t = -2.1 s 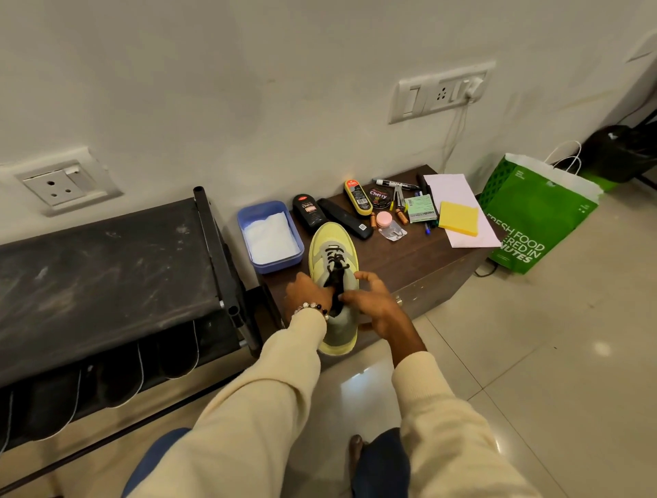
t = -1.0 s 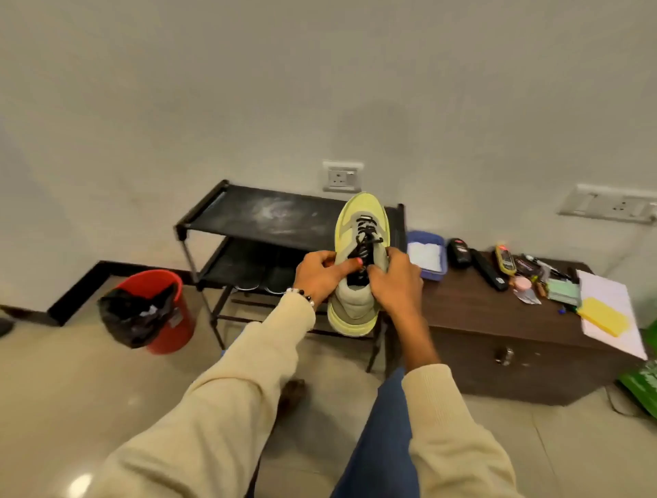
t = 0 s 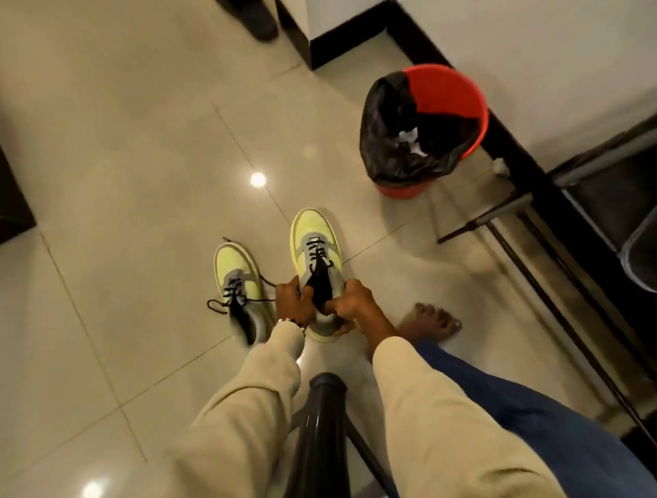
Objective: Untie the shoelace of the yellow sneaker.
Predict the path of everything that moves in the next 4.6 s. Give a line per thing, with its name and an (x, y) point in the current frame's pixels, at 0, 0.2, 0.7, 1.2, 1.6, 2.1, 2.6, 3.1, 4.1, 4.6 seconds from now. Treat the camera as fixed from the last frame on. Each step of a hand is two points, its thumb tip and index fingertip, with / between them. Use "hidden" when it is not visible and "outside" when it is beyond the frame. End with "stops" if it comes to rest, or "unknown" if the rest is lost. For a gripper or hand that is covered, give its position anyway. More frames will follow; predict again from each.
yellow and grey sneaker: (318, 269) (308, 255) (282, 250) (303, 347) (303, 347) (303, 347) hidden hidden hidden hidden
yellow and grey sneaker: (240, 292) (240, 292) (237, 284) (232, 288) (246, 237) hidden hidden outside outside outside
left hand: (309, 288)/(311, 295) (312, 293)/(307, 289) (241, 308)/(230, 311) (237, 319)/(229, 325) (244, 272)/(245, 271) outside unknown
right hand: (322, 305)/(336, 296) (317, 300)/(331, 291) (300, 299)/(302, 287) (252, 319)/(263, 309) (270, 276)/(294, 257) outside unknown

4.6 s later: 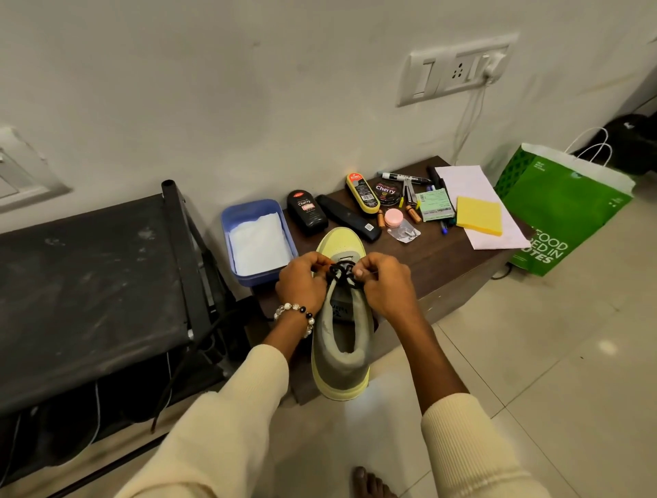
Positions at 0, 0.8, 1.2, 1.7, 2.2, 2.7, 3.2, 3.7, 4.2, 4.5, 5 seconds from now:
left hand: (326, 266)/(331, 261) (326, 262)/(326, 260) (328, 264)/(326, 260) (327, 260)/(321, 262) (329, 279)/(337, 269) (322, 267)/(320, 271) (319, 263)/(316, 264) (323, 266)/(313, 281) (330, 283)/(328, 284) (328, 284)/(328, 280) (303, 279)/(304, 276)
right hand: (363, 271)/(354, 274) (364, 271)/(356, 272) (362, 268)/(358, 273) (364, 267)/(362, 273) (366, 287)/(359, 282) (372, 271)/(372, 274) (368, 275)/(370, 282) (375, 277)/(376, 285) (360, 291)/(363, 291) (359, 291)/(364, 290) (385, 283)/(388, 285)

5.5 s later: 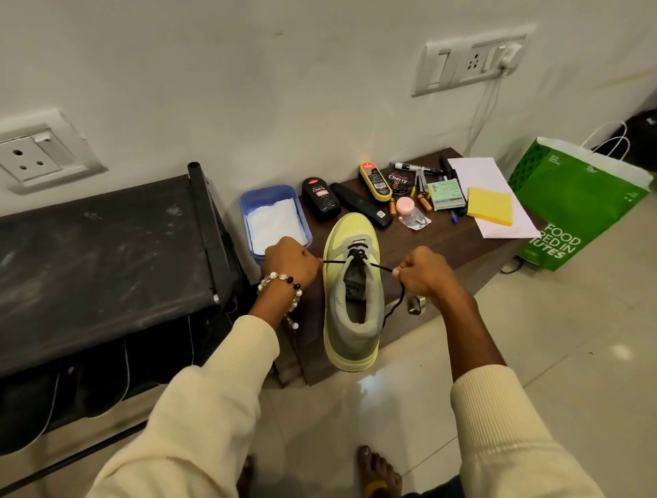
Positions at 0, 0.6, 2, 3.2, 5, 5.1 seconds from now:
yellow and grey sneaker: (353, 292) (353, 291) (375, 378) (367, 325) (356, 298) (355, 297)
left hand: (320, 256)/(309, 259) (321, 237)/(324, 245) outside outside unknown
right hand: (392, 268)/(396, 278) (402, 253)/(396, 255) unknown

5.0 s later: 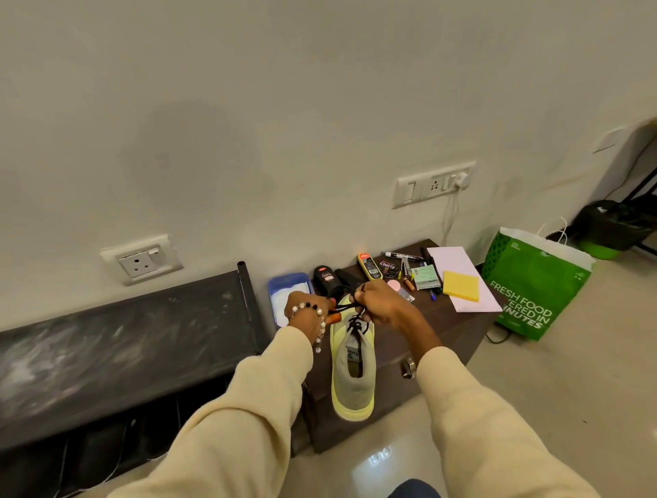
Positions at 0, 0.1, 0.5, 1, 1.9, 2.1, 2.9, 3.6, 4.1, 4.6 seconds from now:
right hand: (359, 294)/(352, 304) (360, 298)/(356, 310) (362, 296)/(360, 307) (367, 312)/(361, 313) (364, 344)/(361, 342) (362, 354)/(360, 351) (359, 346)/(353, 343) (354, 333)/(365, 322) (358, 339)/(356, 337) (360, 349)/(356, 342)

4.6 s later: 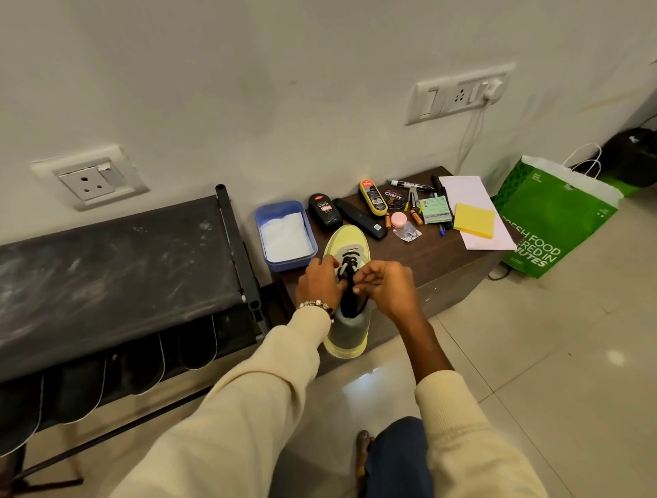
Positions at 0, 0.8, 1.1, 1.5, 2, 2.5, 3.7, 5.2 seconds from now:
yellow and grey sneaker: (347, 291) (347, 286) (347, 285) (347, 285) (348, 286) (347, 287) (349, 285) outside
left hand: (347, 277)/(335, 264) (342, 284)/(318, 275) (348, 283)/(322, 283) (352, 292)/(333, 289) (359, 299)/(334, 288) (347, 273)/(339, 265) (350, 268)/(334, 262) outside
right hand: (361, 289)/(356, 282) (353, 274)/(370, 280) (350, 293)/(370, 277) (355, 283)/(371, 284) (355, 290)/(363, 272) (352, 285)/(352, 276) (355, 297)/(367, 283) outside/(114, 481)

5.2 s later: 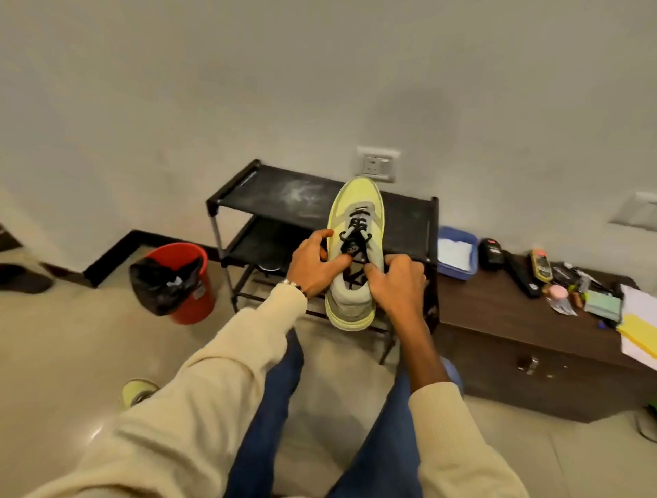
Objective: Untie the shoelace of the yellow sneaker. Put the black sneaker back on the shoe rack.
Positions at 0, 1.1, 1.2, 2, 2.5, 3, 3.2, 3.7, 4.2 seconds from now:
yellow and grey sneaker: (355, 253) (97, 425) (100, 434) (97, 415) (97, 415) hidden hidden hidden hidden
left hand: (351, 257)/(334, 234) (94, 449)/(88, 451) (99, 456)/(92, 459) (109, 415)/(113, 408) (223, 297)/(234, 289) (483, 341)/(502, 342) (597, 461)/(627, 474) outside outside
right hand: (369, 262)/(374, 272) (105, 441)/(128, 432) (113, 446)/(130, 438) (134, 398)/(125, 400) (247, 292)/(237, 292) (509, 382)/(497, 373) outside/(589, 489) outside outside

